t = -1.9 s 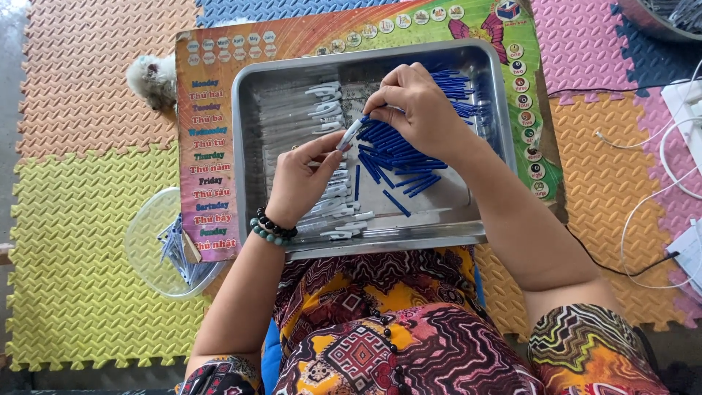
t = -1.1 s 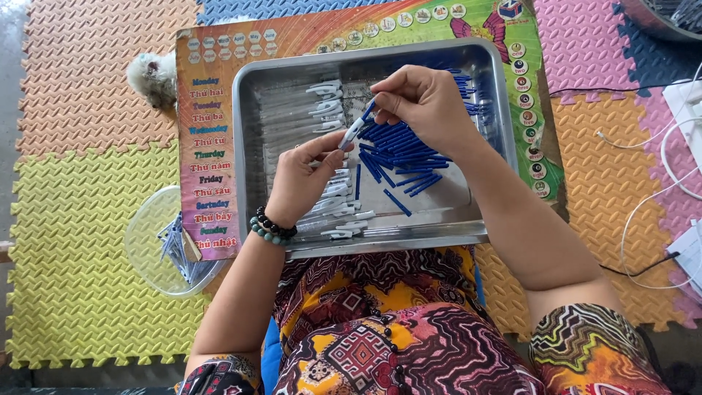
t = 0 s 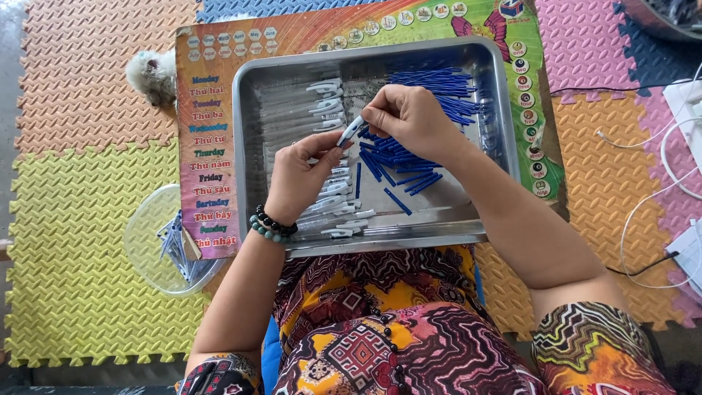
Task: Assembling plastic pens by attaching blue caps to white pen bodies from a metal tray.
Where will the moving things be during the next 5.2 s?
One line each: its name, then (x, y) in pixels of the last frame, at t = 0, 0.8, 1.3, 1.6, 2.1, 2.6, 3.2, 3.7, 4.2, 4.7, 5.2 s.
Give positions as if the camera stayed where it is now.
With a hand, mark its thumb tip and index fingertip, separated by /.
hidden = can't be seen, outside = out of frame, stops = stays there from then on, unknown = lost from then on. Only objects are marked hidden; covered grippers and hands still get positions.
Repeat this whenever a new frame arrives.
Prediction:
white and clear pen body: (343, 139) (347, 140) (191, 131) hidden hidden hidden hidden hidden hidden hidden hidden
white and clear pen body: hidden hidden hidden hidden hidden hidden (357, 161) (364, 159) (369, 176) (372, 182) (375, 182)
pile of white and clear pen bodies: (313, 151) (313, 151) (313, 151) (313, 151) (315, 155) (310, 130) (309, 119) (310, 121) stops
left hand: (338, 151)/(342, 133) (342, 154)/(344, 137) (201, 153)/(186, 134) (159, 215)/(146, 201) (330, 234)/(348, 192) (330, 183)/(349, 147) (323, 166)/(348, 112) (355, 168)/(357, 154) (361, 189)/(368, 174) (364, 195)/(376, 182) (365, 195)/(377, 182)
right hand: (366, 110)/(366, 120) (368, 110)/(365, 113) (401, 93)/(403, 93) (399, 100)/(403, 95) (405, 96)/(408, 96) (413, 101)/(411, 103) (408, 135)/(401, 134) (412, 109)/(410, 109) (409, 129)/(407, 128) (394, 146)/(391, 149) (392, 145)/(387, 149)

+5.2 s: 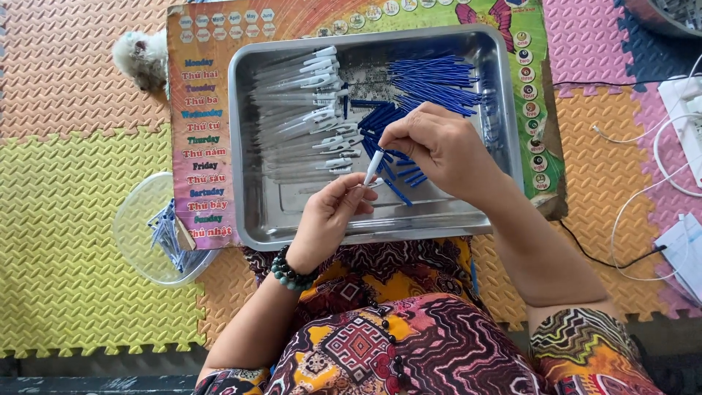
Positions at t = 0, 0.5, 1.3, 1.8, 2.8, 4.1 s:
white and clear pen body: (370, 176) (363, 174) (358, 174) (361, 175) (372, 180) (342, 172)
thin blue ink refill: hidden hidden (427, 118) (405, 128) (405, 130) (340, 161)
left hand: (359, 189)/(371, 175) (360, 192)/(370, 177) (351, 188)/(363, 170) (356, 194)/(364, 174) (361, 198)/(372, 181) (336, 180)/(351, 166)
right hand: (389, 138)/(383, 142) (421, 112)/(415, 105) (447, 129)/(455, 128) (437, 105)/(439, 106) (432, 97)/(427, 94) (418, 109)/(420, 109)

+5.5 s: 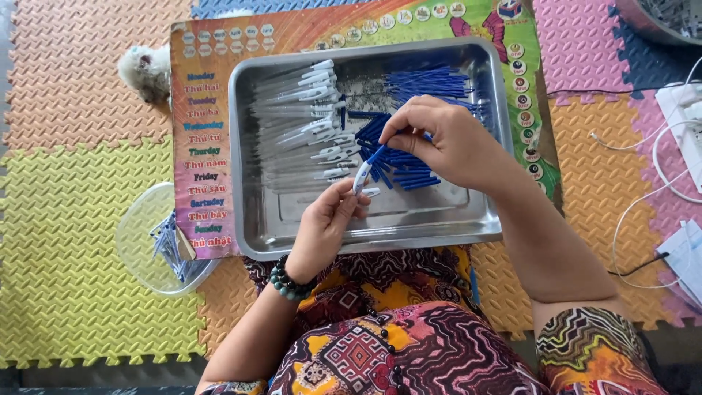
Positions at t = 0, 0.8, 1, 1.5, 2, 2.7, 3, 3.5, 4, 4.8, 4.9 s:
white and clear pen body: (359, 184) (360, 184) (361, 185) (357, 182) (357, 181) (334, 178) (106, 175) hidden hidden hidden hidden
white and clear pen body: hidden hidden hidden hidden hidden hidden hidden hidden (294, 140) (339, 155) (338, 155)
left hand: (353, 197)/(364, 178) (354, 198)/(364, 179) (356, 201)/(363, 183) (353, 198)/(361, 179) (353, 197)/(361, 179) (335, 197)/(343, 179) (128, 201)/(102, 182) (139, 180)/(119, 165) (280, 157)/(282, 140) (335, 180)/(337, 158) (335, 181)/(337, 157)
right hand: (390, 139)/(387, 141) (380, 138)/(378, 128) (377, 143)/(375, 133) (375, 141)/(367, 139) (368, 153)/(366, 155) (383, 127)/(371, 117) (393, 97)/(396, 96) (382, 102)/(383, 102) (377, 108)/(378, 103) (374, 101)/(382, 104) (379, 103)/(385, 106)

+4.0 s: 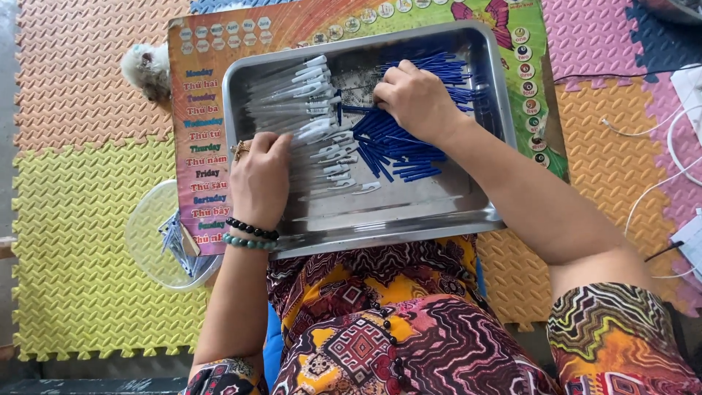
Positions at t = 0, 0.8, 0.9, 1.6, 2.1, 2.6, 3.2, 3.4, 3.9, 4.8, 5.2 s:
white and clear pen body: (298, 136) (342, 150) (341, 150) (351, 164) (361, 172) (355, 173) (358, 173) (357, 174) (362, 176) (350, 179) (353, 175)
left hand: (284, 154)/(287, 136) (339, 175)/(340, 153) (339, 176)/(340, 152) (345, 189)/(347, 165) (353, 192)/(357, 170) (348, 192)/(351, 172) (351, 193)/(353, 172) (348, 192)/(354, 171) (353, 198)/(356, 176) (347, 191)/(346, 173) (348, 192)/(348, 171)
right hand: (381, 101)/(382, 96) (376, 94)/(383, 96) (380, 96)/(386, 99) (392, 122)/(390, 120) (390, 132)/(393, 134) (399, 132)/(398, 127) (418, 130)/(416, 127) (413, 130)/(409, 126) (410, 126)/(405, 120) (435, 133)/(441, 127) (392, 126)/(383, 126)

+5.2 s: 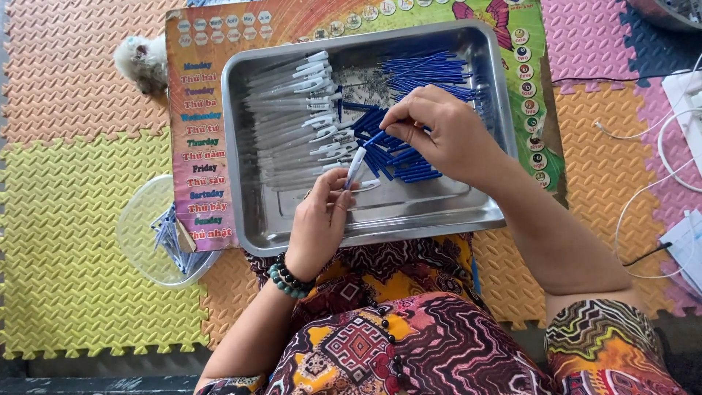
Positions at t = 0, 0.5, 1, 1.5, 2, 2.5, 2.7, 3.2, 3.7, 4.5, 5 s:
white and clear pen body: (351, 174) (354, 174) (351, 173) (351, 171) (352, 171) (169, 186) (96, 193) hidden hidden hidden hidden
white and clear pen body: hidden hidden hidden hidden hidden hidden hidden hidden (309, 177) (354, 181) (354, 183)
left hand: (346, 191)/(347, 171) (348, 192)/(350, 171) (344, 191)/(346, 171) (342, 192)/(346, 172) (341, 191)/(347, 171) (213, 202)/(199, 179) (124, 222)/(97, 201) (196, 194)/(190, 166) (301, 185)/(305, 176) (348, 191)/(350, 176) (348, 193)/(352, 177)
right hand: (393, 127)/(384, 126) (373, 128)/(375, 113) (368, 135)/(368, 126) (366, 139)/(365, 139) (366, 142)/(364, 143) (395, 88)/(391, 83) (396, 79)/(394, 78) (382, 107)/(387, 102) (388, 90)/(390, 85) (367, 151)/(365, 140) (387, 148)/(384, 141)

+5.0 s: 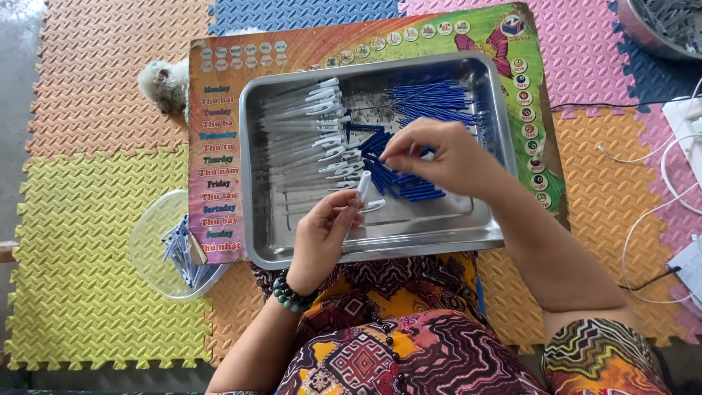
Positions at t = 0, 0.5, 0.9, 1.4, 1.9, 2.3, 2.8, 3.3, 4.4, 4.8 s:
white and clear pen body: (359, 197) (346, 190) (347, 193) (347, 190) (350, 191) (352, 190) (359, 195) (349, 192) stops
thin blue ink refill: hidden (423, 139) (421, 137) (399, 135) (393, 154) (395, 148) (381, 151) hidden hidden hidden
left hand: (353, 207)/(357, 191) (342, 204)/(342, 183) (343, 206)/(344, 183) (341, 202)/(348, 183) (342, 203)/(351, 184) (342, 203)/(353, 183) (350, 214)/(360, 189) (343, 203)/(353, 183) stops
right hand: (391, 165)/(388, 158) (445, 150)/(450, 146) (443, 145)/(449, 144) (424, 132)/(420, 133) (422, 135)/(419, 131) (425, 127)/(422, 125) (400, 128)/(392, 125) (437, 137)/(441, 139) (370, 144)/(370, 125) (367, 156)/(367, 144)

